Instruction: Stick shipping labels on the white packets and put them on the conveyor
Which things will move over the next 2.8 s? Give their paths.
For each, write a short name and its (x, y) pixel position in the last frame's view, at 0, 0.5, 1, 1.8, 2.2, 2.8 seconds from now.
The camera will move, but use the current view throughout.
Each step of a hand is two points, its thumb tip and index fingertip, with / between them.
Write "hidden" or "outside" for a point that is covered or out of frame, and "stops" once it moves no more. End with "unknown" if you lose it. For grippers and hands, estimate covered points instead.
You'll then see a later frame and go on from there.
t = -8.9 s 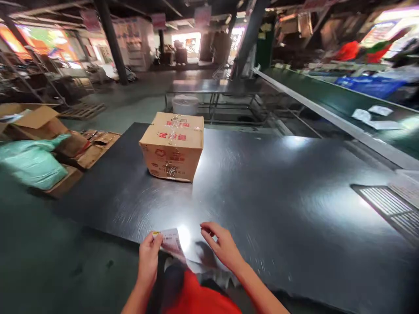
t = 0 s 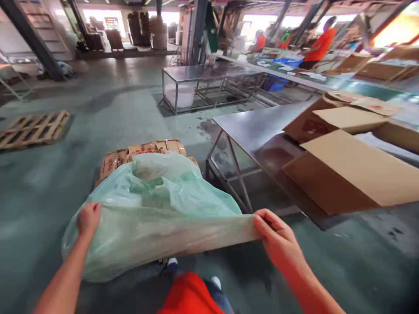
large green plastic bag: (157, 218) (289, 234) (367, 279) (272, 241) stops
left hand: (102, 207)/(103, 209) (234, 144)/(234, 152) (297, 170)/(297, 175) (172, 273)/(175, 287) (182, 235)/(185, 232) (158, 232)/(156, 228)

